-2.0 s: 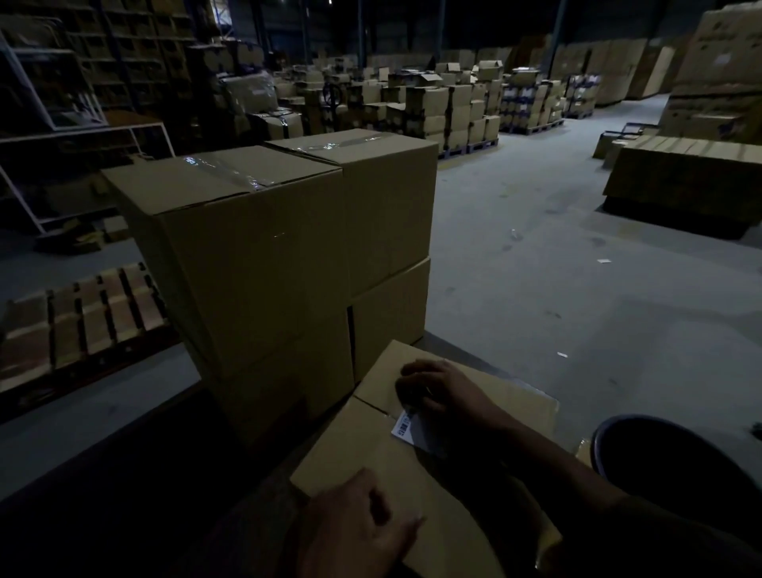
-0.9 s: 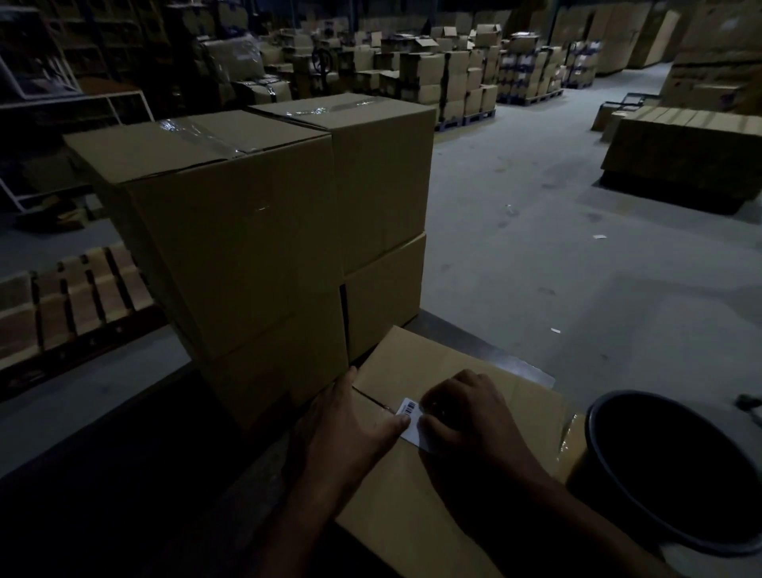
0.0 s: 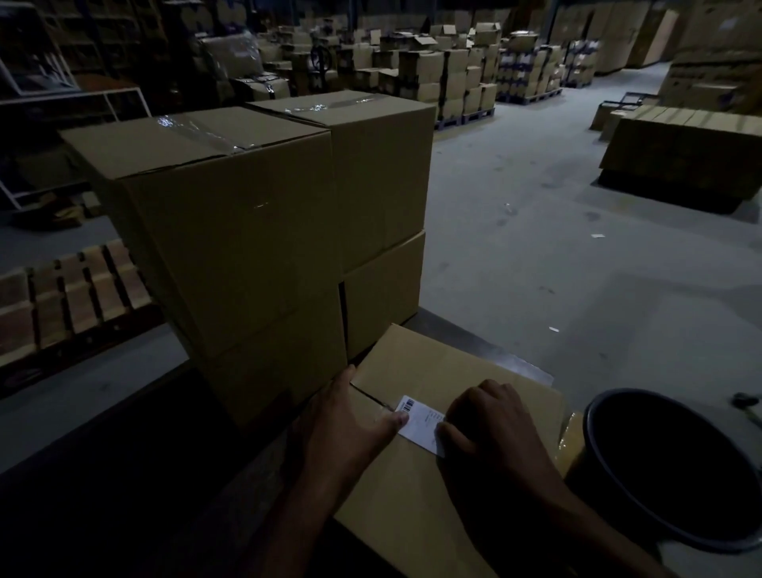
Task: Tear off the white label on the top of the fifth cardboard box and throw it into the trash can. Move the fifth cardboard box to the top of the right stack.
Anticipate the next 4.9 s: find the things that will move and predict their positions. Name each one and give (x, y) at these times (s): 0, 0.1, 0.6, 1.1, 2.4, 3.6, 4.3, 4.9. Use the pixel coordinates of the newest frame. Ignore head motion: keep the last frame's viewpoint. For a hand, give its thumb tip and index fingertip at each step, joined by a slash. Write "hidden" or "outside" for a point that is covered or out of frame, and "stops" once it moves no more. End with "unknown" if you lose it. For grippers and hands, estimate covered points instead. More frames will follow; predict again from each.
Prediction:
brown cardboard box: (431, 439) (431, 439) (428, 435) (402, 435) (408, 432) stops
white barcode label: (421, 425) (421, 425) (421, 425) (421, 425) (384, 414) (413, 414) (664, 437) outside
left hand: (408, 405)/(349, 354) (410, 406)/(351, 353) (403, 396)/(339, 355) (368, 398)/(292, 359) (360, 378)/(320, 349) (344, 376)/(322, 349) (413, 371)/(395, 338) (655, 471)/(631, 438)
right hand: (435, 419)/(450, 414) (439, 421)/(452, 414) (434, 452)/(456, 412) (414, 398)/(414, 381) (416, 394)/(420, 393) (404, 392)/(414, 389) (534, 420)/(541, 398) (701, 468)/(688, 473)

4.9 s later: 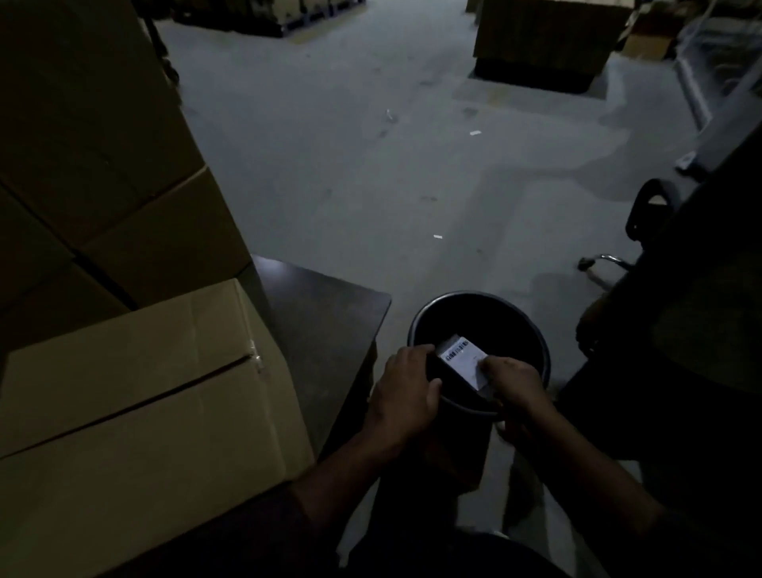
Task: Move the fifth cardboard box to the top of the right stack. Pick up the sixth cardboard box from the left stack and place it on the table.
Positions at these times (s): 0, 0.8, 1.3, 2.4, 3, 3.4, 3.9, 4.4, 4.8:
brown cardboard box: (149, 423) (149, 423) (157, 439) outside outside outside outside outside outside
left hand: (438, 376)/(427, 348) (394, 312)/(381, 289) (123, 425)/(106, 403) outside outside outside outside outside unknown
right hand: (480, 360)/(471, 366) (383, 304)/(381, 305) (129, 430)/(105, 403) outside outside outside outside outside outside

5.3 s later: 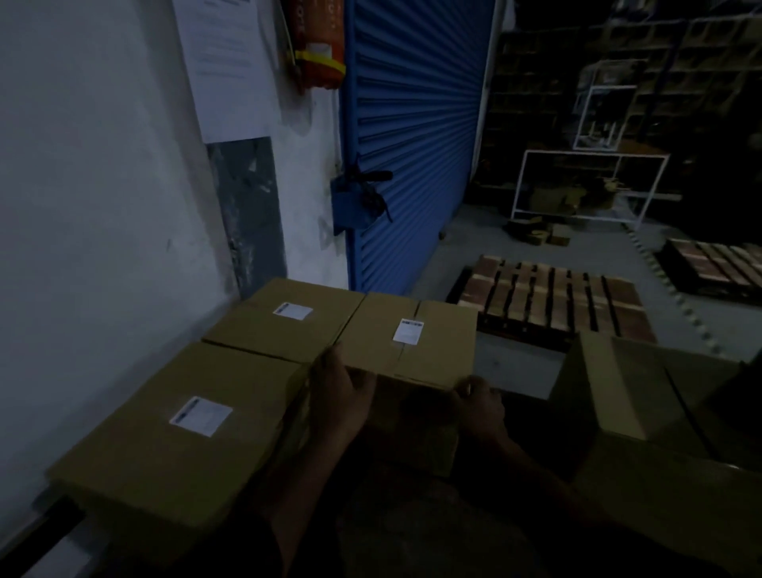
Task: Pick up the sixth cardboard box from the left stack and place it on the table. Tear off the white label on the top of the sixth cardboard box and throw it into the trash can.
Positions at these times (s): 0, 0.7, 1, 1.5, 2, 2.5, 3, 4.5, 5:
brown cardboard box: (405, 372) (424, 395) (432, 458) outside outside outside outside outside outside
white barcode label: (408, 331) (424, 354) (437, 427) outside outside outside outside outside outside
left hand: (374, 365)/(339, 338) (374, 370)/(350, 372) (372, 423)/(345, 430) (513, 549)/(451, 510) outside outside outside outside outside
right hand: (447, 386)/(463, 381) (474, 416)/(494, 399) (495, 478)/(514, 470) outside outside outside outside outside outside

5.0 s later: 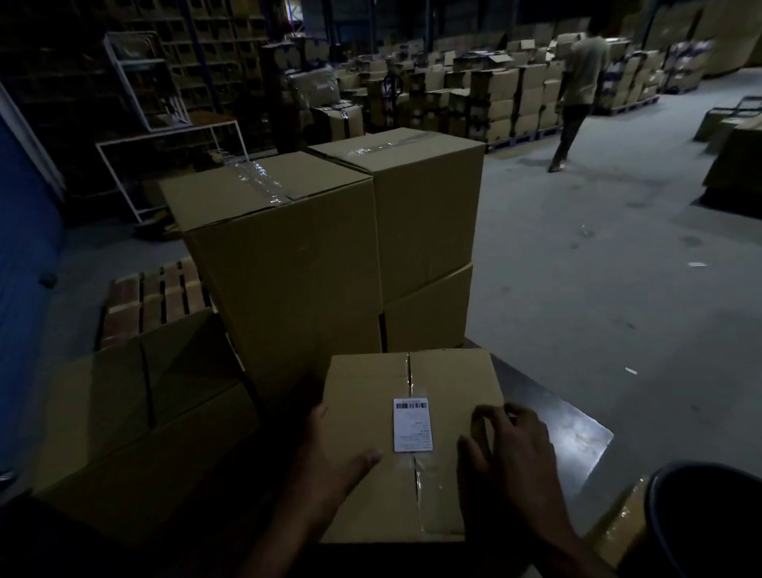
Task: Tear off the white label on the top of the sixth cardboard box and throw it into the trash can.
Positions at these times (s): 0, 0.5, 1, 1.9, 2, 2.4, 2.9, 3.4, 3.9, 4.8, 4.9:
brown cardboard box: (413, 450) (433, 449) (431, 447) (431, 447) (431, 447) (432, 448) (429, 456) (441, 459) stops
white barcode label: (412, 424) (429, 420) (424, 417) (424, 417) (424, 417) (433, 418) (430, 430) stops
left hand: (378, 447)/(326, 394) (411, 436)/(380, 436) (425, 399)/(388, 363) (424, 401)/(389, 363) (425, 401)/(389, 363) (402, 391)/(372, 364) (396, 453)/(335, 400) (432, 412)/(373, 369) (432, 417)/(379, 378) stops
right hand: (465, 438)/(477, 414) (440, 381)/(441, 375) (429, 411)/(429, 405) (441, 408)/(446, 403) (443, 411)/(451, 404) (485, 452)/(495, 439) (467, 409)/(461, 396) (443, 413)/(446, 402) (451, 419)/(453, 411) stops

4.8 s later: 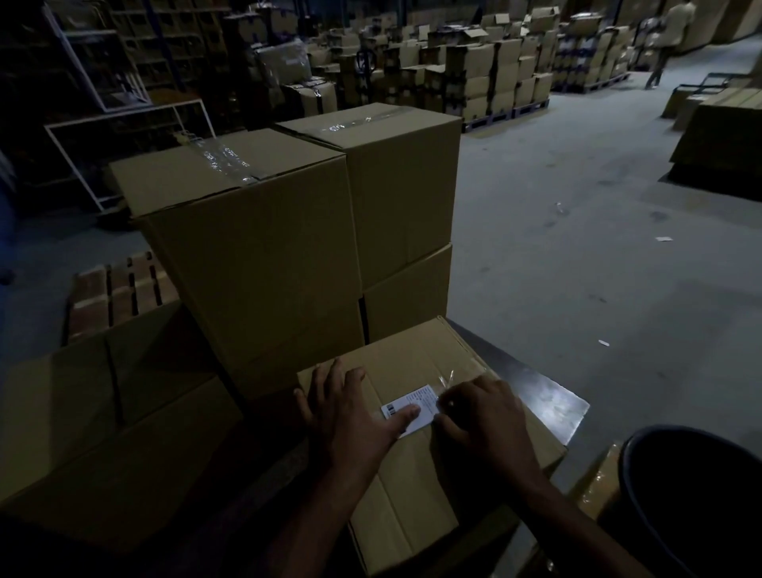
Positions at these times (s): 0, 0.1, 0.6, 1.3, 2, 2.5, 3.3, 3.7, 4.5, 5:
brown cardboard box: (425, 441) (425, 441) (425, 441) (422, 445) (442, 443) (442, 443) (442, 443) (442, 443) (434, 443) (435, 448)
white barcode label: (412, 410) (412, 410) (412, 410) (407, 411) (425, 414) (425, 414) (426, 405) (426, 405) (432, 415) (435, 424)
left hand: (415, 399)/(362, 365) (414, 399)/(362, 365) (415, 398)/(361, 363) (364, 382)/(305, 360) (434, 400)/(374, 357) (431, 402)/(375, 361) (425, 399)/(376, 363) (423, 398)/(376, 362) (412, 395)/(373, 364) (398, 454)/(340, 424)
right hand: (436, 405)/(441, 392) (432, 405)/(437, 388) (435, 408)/(436, 398) (481, 435)/(485, 416) (431, 396)/(431, 381) (436, 394)/(437, 381) (425, 393)/(418, 380) (420, 389)/(417, 381) (473, 413)/(479, 393) (457, 382)/(453, 372)

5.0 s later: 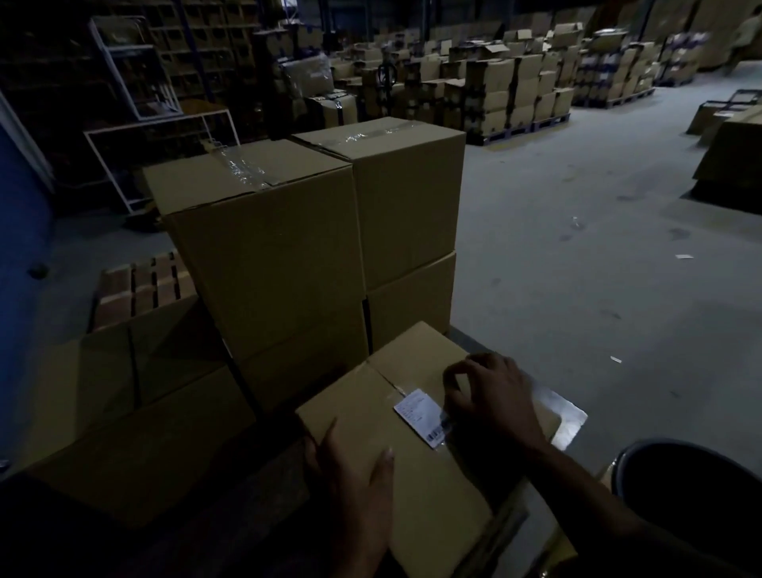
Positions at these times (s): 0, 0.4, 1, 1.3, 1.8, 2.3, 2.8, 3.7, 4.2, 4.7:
brown cardboard box: (426, 443) (439, 442) (439, 450) (426, 434) (413, 429) (413, 429) (413, 429) (436, 436) (442, 438) (442, 438)
white barcode label: (424, 417) (430, 420) (430, 420) (429, 407) (417, 404) (417, 404) (417, 404) (436, 406) stops
left hand: (390, 448)/(338, 416) (412, 413)/(363, 367) (421, 392)/(377, 355) (405, 382)/(361, 356) (423, 388)/(360, 345) (423, 389)/(372, 358) (420, 390)/(372, 358) (399, 442)/(342, 393) (439, 392)/(383, 349) (437, 392)/(385, 357)
right hand: (449, 382)/(447, 372) (436, 387)/(431, 386) (464, 445)/(467, 439) (461, 408)/(456, 405) (438, 406)/(435, 396) (438, 404)/(443, 400) (444, 406)/(452, 397) (476, 394)/(469, 382) (454, 399)/(457, 396) (452, 399)/(452, 387)

